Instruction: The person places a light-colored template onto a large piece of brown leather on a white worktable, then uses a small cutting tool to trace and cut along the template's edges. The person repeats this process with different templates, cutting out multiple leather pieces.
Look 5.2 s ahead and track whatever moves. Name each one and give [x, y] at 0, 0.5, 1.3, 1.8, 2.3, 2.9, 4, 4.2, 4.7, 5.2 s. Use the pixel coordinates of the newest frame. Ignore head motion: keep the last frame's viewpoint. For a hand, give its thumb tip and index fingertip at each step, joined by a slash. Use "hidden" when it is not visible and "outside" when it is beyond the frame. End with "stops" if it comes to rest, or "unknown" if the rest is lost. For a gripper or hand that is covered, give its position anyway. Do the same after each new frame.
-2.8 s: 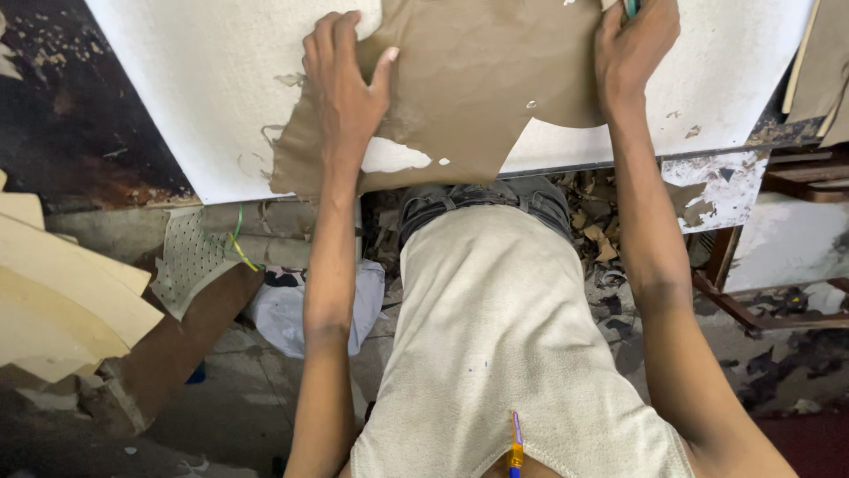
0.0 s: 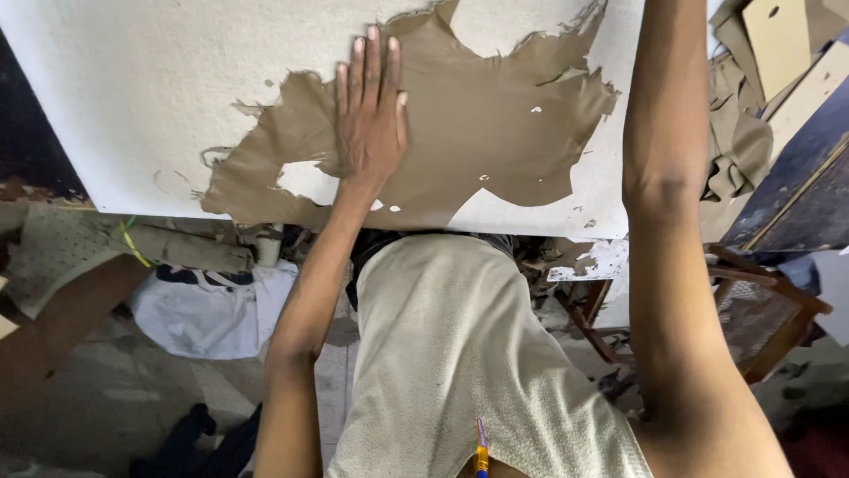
ragged brown leather hide: [431, 126] [390, 137] [319, 162] [319, 162] [350, 140] [374, 108] [390, 112] [387, 112] [403, 104] [403, 104]
yellow card template with hole: hidden hidden [466, 87] [407, 112] [364, 112] [376, 106] [403, 111] [395, 99] [456, 92] [466, 90]
teal cutting knife: hidden hidden [589, 84] [515, 114] [423, 143] [302, 91] [345, 94] [472, 113] [557, 155] [566, 150]
left hand: [407, 100]/[403, 50] [468, 112]/[482, 70] [304, 163]/[282, 127] [308, 166]/[303, 134] [297, 172]/[268, 154] [313, 138]/[316, 154] [316, 169]/[308, 175] [321, 164]/[315, 152] [375, 140]/[370, 115] [386, 137]/[380, 114]
right hand: outside [638, 7]/[651, 4] [573, 51]/[578, 53] [490, 91]/[492, 96] [411, 144]/[415, 137] [293, 117]/[303, 93] [340, 114]/[342, 93] [449, 122]/[457, 110] [523, 151]/[540, 136] [537, 149]/[546, 137]

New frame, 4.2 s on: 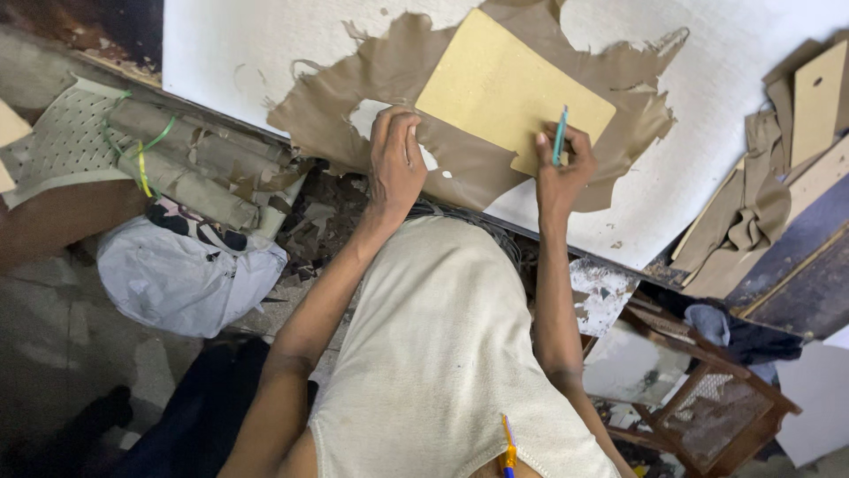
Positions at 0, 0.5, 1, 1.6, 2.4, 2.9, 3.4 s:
ragged brown leather hide: [458, 119] [466, 122] [466, 122] [466, 122] [466, 122] [447, 94] [457, 87]
yellow card template with hole: [511, 96] [544, 112] [547, 112] [554, 108] [514, 96] [496, 104] [496, 104]
teal cutting knife: [560, 137] [613, 202] [617, 201] [617, 194] [535, 12] outside outside
left hand: [413, 130]/[413, 117] [465, 129]/[470, 106] [473, 131]/[478, 108] [478, 130]/[482, 108] [484, 116]/[476, 78] [500, 120]/[493, 70] [509, 90]/[493, 40]
right hand: [537, 138]/[547, 130] [584, 188]/[603, 180] [593, 193]/[605, 184] [586, 189]/[607, 174] [504, 30]/[536, 7] [465, 3]/[479, 5] outside

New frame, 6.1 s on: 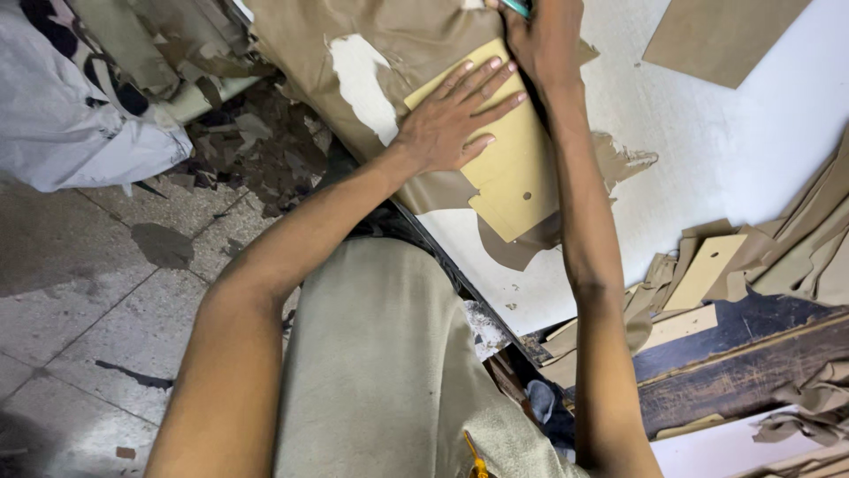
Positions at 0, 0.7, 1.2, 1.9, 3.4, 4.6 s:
ragged brown leather hide: [424, 86] [453, 88] [450, 97] [508, 144] [533, 230] [508, 204]
yellow card template with hole: [491, 139] [491, 139] [491, 139] [559, 184] [557, 214] [554, 212]
teal cutting knife: [515, 7] [518, 10] [544, 35] [594, 119] [556, 304] [585, 253]
left hand: [493, 143]/[522, 94] [505, 168]/[536, 127] [522, 161]/[554, 117] [519, 170]/[543, 144] [499, 196]/[547, 179] [566, 77]/[605, 80]
right hand: [504, 6]/outside [540, 36]/[524, 24] [526, 57]/[557, 28] [582, 127]/[595, 111] [549, 290]/[559, 290] [592, 254]/[591, 258]

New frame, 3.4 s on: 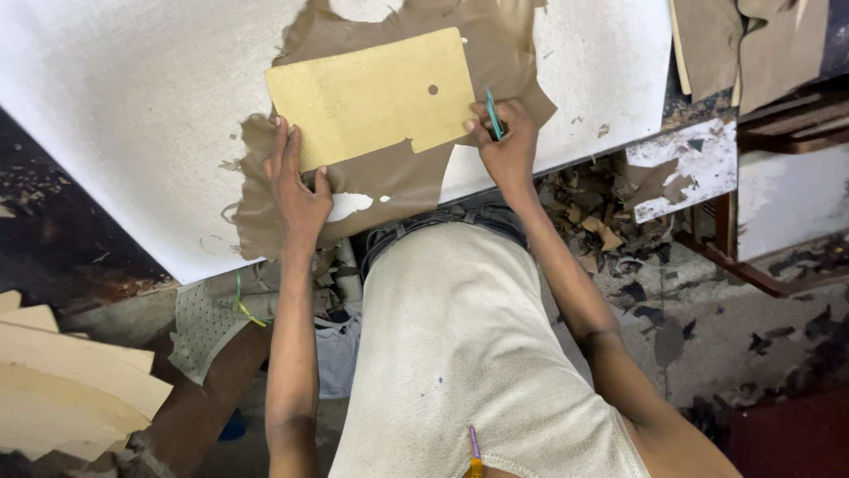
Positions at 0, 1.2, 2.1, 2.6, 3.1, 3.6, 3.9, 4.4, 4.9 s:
ragged brown leather hide: [378, 133] [375, 148] [357, 147] stops
yellow card template with hole: [371, 97] [386, 108] [346, 112] [343, 111] [347, 107] [334, 107] [344, 105] [341, 98] [370, 97]
teal cutting knife: [494, 116] [423, 70] [440, 148] [438, 145] [439, 142] [453, 161] [469, 131] [462, 122] [229, 137]
left hand: [320, 172]/[298, 129] [232, 80]/[227, 44] [222, 124]/[206, 88] [223, 121]/[212, 89] [246, 130]/[215, 90] [272, 128]/[239, 80] [287, 131]/[251, 71] [261, 115]/[239, 74] [351, 134]/[283, 110]
right hand: [466, 124]/[472, 109] [430, 59]/[431, 63] [412, 155]/[419, 127] [413, 158]/[418, 126] [416, 147]/[421, 116] [424, 153]/[429, 131] [448, 135]/[447, 113] [440, 135]/[443, 113] [261, 139]/[209, 127]

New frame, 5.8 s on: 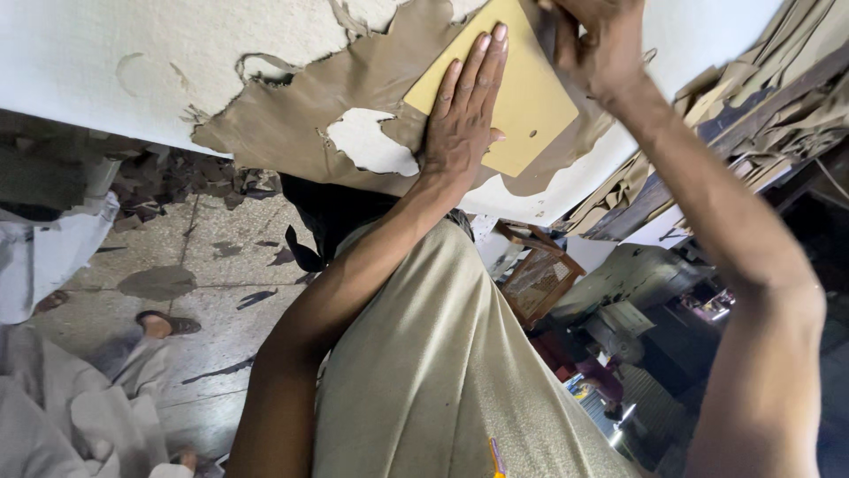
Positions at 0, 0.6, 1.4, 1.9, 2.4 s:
teal cutting knife: hidden [604, 125] [579, 199] [568, 232] hidden
left hand: [493, 132]/[500, 43] [525, 152]/[524, 54] [579, 185]/[619, 158] [571, 192]/[580, 156] [567, 193]/[628, 159]

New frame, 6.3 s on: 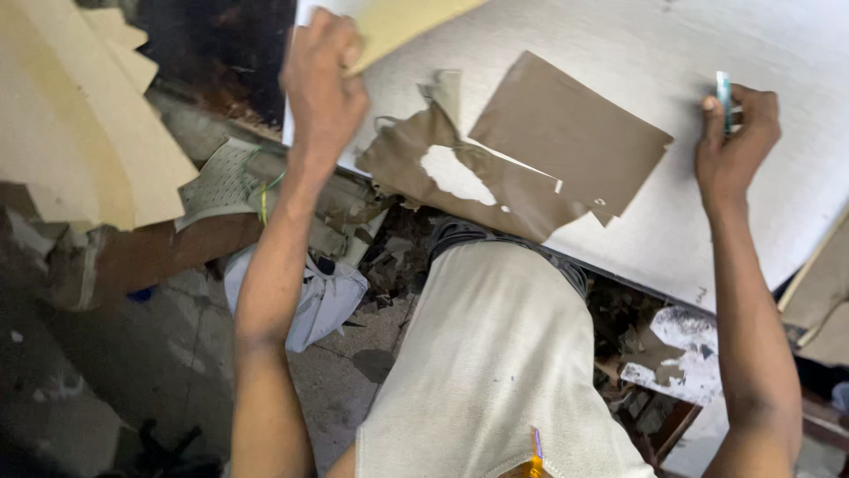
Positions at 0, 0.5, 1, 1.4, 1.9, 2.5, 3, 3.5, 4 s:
teal cutting knife: [724, 104] [794, 99] outside [639, 195] [666, 187] [689, 180] [669, 194] stops
notched brown leather panel: [573, 135] [573, 135] [573, 135] [573, 135] [573, 135] [581, 114] [573, 115] [564, 117] [573, 121]
brown leather panel: hidden hidden [808, 99] [654, 165] outside outside stops
left hand: [347, 69]/[361, 46] [357, 87]/[363, 86] [500, 215]/[521, 212] [543, 193]/[583, 127] outside [618, 59]/[630, 41] [670, 146]/[716, 133] [673, 136]/[689, 123] [675, 142]/[706, 124]

